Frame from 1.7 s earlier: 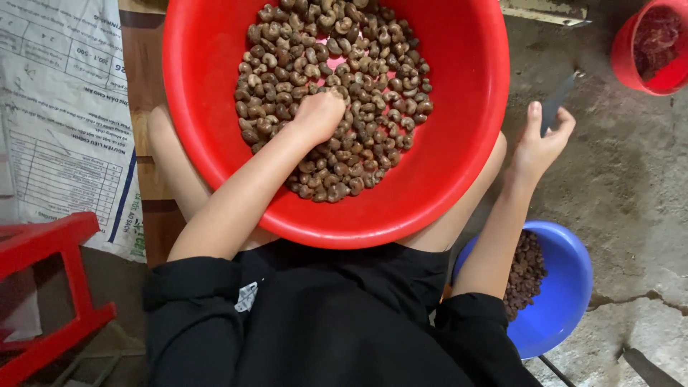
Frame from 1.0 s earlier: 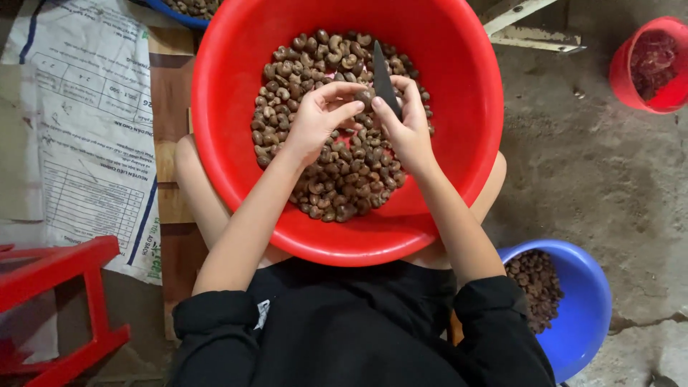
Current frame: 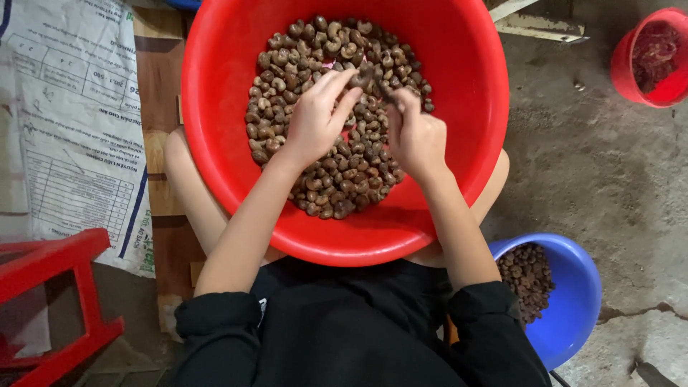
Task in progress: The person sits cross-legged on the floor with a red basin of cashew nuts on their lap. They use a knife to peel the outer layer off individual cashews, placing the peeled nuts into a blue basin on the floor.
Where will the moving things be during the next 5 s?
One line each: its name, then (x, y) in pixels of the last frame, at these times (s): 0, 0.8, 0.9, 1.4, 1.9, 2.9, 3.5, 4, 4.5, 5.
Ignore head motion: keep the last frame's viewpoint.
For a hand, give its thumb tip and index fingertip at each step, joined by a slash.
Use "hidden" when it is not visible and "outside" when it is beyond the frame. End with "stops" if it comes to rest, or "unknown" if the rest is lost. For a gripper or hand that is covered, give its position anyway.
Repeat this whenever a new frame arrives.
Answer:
dark-bladed knife: (387, 92) (400, 84) (401, 86) (396, 85) (390, 88) (529, 84) (528, 100) (386, 107) (386, 108) (415, 90)
brown cashew nut: (358, 81) (365, 92) (375, 101) (374, 95) (370, 86) hidden hidden hidden hidden hidden
brown cashew nut: hidden hidden hidden hidden hidden hidden (370, 124) (365, 104) (368, 110) (375, 122)
left hand: (356, 94)/(357, 72) (362, 99)/(364, 77) (368, 112)/(373, 88) (372, 105)/(376, 85) (366, 103)/(365, 81) (347, 136)/(349, 124) (364, 134)/(367, 120) (365, 111)/(365, 107) (370, 117)/(371, 111) (373, 127)/(377, 108)
right hand: (392, 108)/(397, 92) (400, 102)/(410, 81) (392, 103)/(407, 79) (398, 104)/(406, 84) (399, 107)/(405, 90) (502, 97)/(533, 80) (518, 112)/(529, 97) (395, 116)/(398, 103) (396, 119)/(394, 106) (415, 107)/(417, 95)

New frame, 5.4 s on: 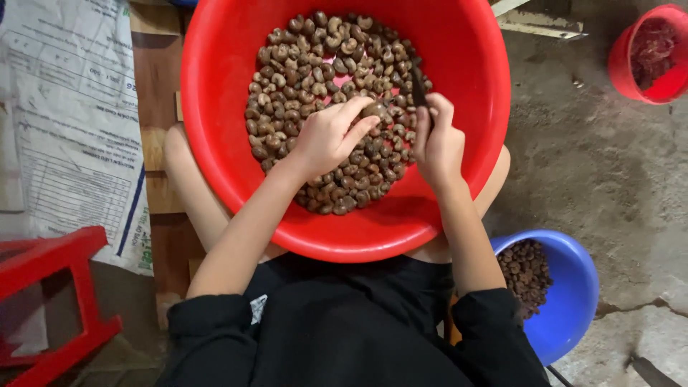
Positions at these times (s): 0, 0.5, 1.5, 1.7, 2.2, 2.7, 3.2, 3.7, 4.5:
dark-bladed knife: (418, 89) (409, 85) (404, 90) (429, 85) (407, 94) (397, 110) (409, 105) (395, 109) (417, 89)
brown cashew nut: (375, 112) (376, 113) (384, 117) (380, 112) (377, 114) (375, 111) (382, 125) (371, 106) (385, 120)
left hand: (377, 119)/(378, 98) (374, 115)/(376, 99) (382, 124)/(385, 113) (378, 117)/(386, 116) (366, 110)/(384, 124) (371, 111)/(382, 116) (385, 134)/(387, 112) (371, 115)/(372, 95) (379, 127)/(373, 115)
right hand: (414, 112)/(422, 98) (411, 106)/(421, 95) (402, 105)/(407, 95) (425, 104)/(434, 92) (410, 114)/(417, 101) (400, 119)/(407, 106) (397, 118)/(411, 89) (400, 120)/(403, 99) (418, 110)/(417, 93)

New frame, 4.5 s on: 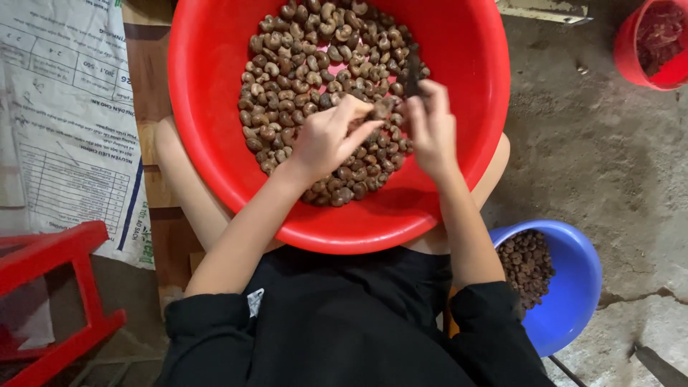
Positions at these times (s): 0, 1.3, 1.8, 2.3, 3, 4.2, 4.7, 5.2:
dark-bladed knife: (414, 77) (521, 87) (374, 98) (376, 100) (384, 74) (377, 87) (378, 92) (434, 62)
brown cashew nut: hidden hidden (350, 88) (354, 92) (366, 106) (354, 88) (358, 88) hidden
left hand: (375, 118)/(368, 105) (394, 153)/(398, 150) (352, 96)/(348, 77) (353, 99)/(354, 94) (363, 114)/(368, 92) (355, 100)/(355, 81) (355, 98)/(357, 82) (372, 120)/(373, 106)
right hand: (414, 100)/(413, 83) (499, 97)/(496, 94) (388, 107)/(390, 98) (387, 110)/(387, 99) (381, 94)/(374, 80) (382, 98)/(385, 83) (383, 99)/(384, 86) (423, 89)/(442, 65)

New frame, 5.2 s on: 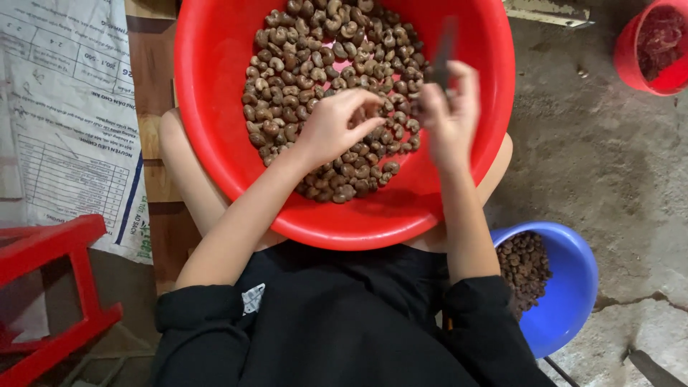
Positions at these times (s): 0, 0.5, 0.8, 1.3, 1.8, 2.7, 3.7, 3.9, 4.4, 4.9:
dark-bladed knife: (441, 62) (574, 110) (498, 68) (380, 93) (381, 96) (401, 86) (384, 92) (383, 96) (412, 72) (510, 78)
brown cashew nut: hidden hidden hidden (359, 78) (364, 85) (378, 116) (362, 80) (361, 84) (376, 100) hidden
left hand: (376, 119)/(377, 105) (346, 149)/(340, 143) (353, 123)/(364, 116) (359, 96)/(359, 62) (364, 99)/(360, 76) (378, 122)/(376, 97) (362, 92)/(360, 72) (362, 95)/(360, 72) (375, 108)/(377, 89) (343, 115)/(342, 105)
right hand: (428, 89)/(448, 65) (562, 107)/(576, 110) (491, 90)/(500, 71) (395, 105)/(398, 85) (395, 104)/(397, 87) (387, 101)/(401, 77) (397, 107)/(401, 88) (400, 107)/(402, 90) (410, 94)/(415, 73) (485, 92)/(515, 69)

